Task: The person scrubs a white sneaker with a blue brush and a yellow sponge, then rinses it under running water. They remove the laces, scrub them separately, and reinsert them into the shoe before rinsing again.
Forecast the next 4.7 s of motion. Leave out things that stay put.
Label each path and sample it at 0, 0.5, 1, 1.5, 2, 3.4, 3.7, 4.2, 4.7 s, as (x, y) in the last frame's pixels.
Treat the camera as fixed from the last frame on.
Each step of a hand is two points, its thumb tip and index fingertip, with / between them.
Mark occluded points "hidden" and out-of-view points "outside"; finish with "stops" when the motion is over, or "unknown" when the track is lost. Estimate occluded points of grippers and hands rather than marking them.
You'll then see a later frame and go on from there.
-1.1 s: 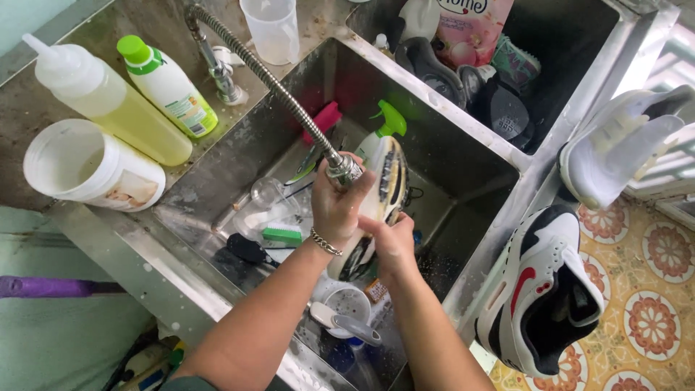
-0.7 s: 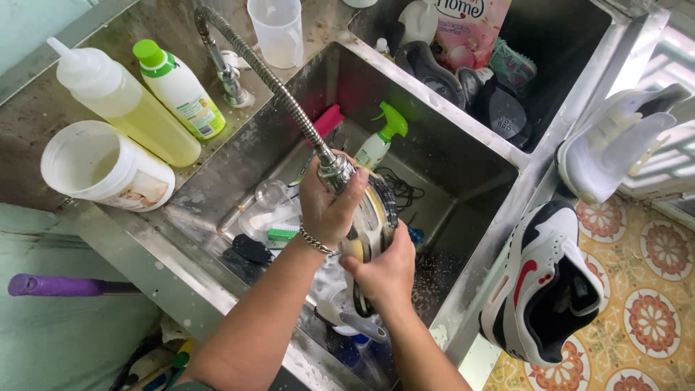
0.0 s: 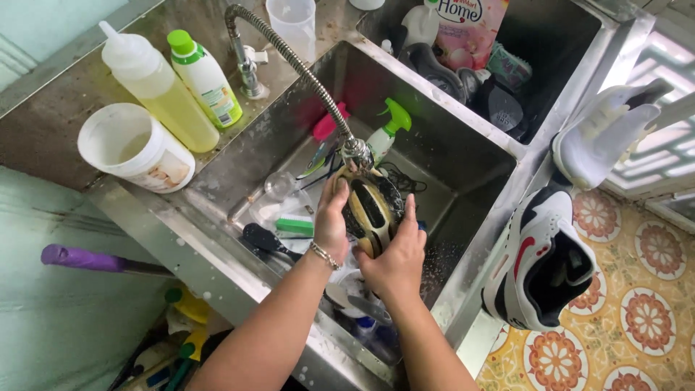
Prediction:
white slip-on sneaker with black and yellow sole: (370, 215) (376, 215) (382, 214) (377, 214) (364, 232) (389, 175) (400, 167) (410, 166) (406, 176)
left hand: (344, 181)/(345, 173) (341, 175)/(356, 167) (352, 235)/(363, 195) (346, 243)/(369, 202) (354, 261)/(368, 212) (349, 207)/(355, 211) (353, 192)/(362, 183) (378, 195)/(381, 172) (367, 195)/(368, 192)
right hand: (359, 250)/(413, 197) (358, 230)/(414, 179) (389, 202)/(416, 178) (402, 170)/(398, 188) (397, 172)/(386, 196) (402, 161)/(414, 161) (416, 154)/(427, 157) (430, 152)/(438, 158) (426, 147)/(437, 159)

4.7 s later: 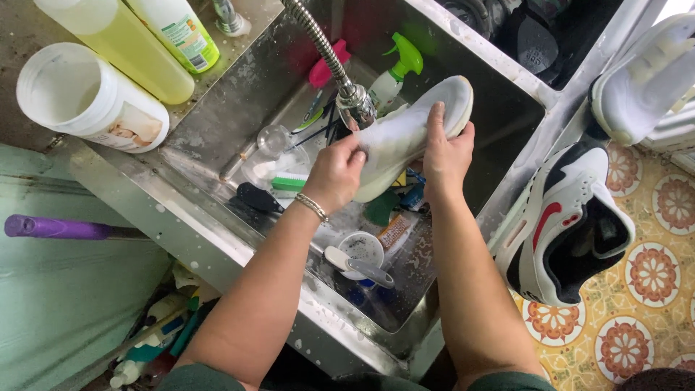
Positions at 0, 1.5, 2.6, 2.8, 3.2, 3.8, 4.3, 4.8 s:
white slip-on sneaker with black and yellow sole: (410, 136) (441, 129) (367, 167) (352, 185) (362, 201) (362, 202) (371, 170) (376, 164)
left hand: (366, 158)/(366, 154) (407, 121)/(398, 137) (376, 212)/(366, 196) (314, 234)/(317, 200) (312, 158)/(332, 168) (338, 150)/(343, 146) (346, 112)/(358, 117) (360, 137)/(379, 153)
right hand: (436, 101)/(447, 115) (455, 120)/(451, 132) (401, 111)/(392, 134) (399, 137)/(382, 155) (404, 142)/(389, 161) (396, 146)/(383, 166) (406, 117)/(379, 131) (412, 120)/(388, 134)

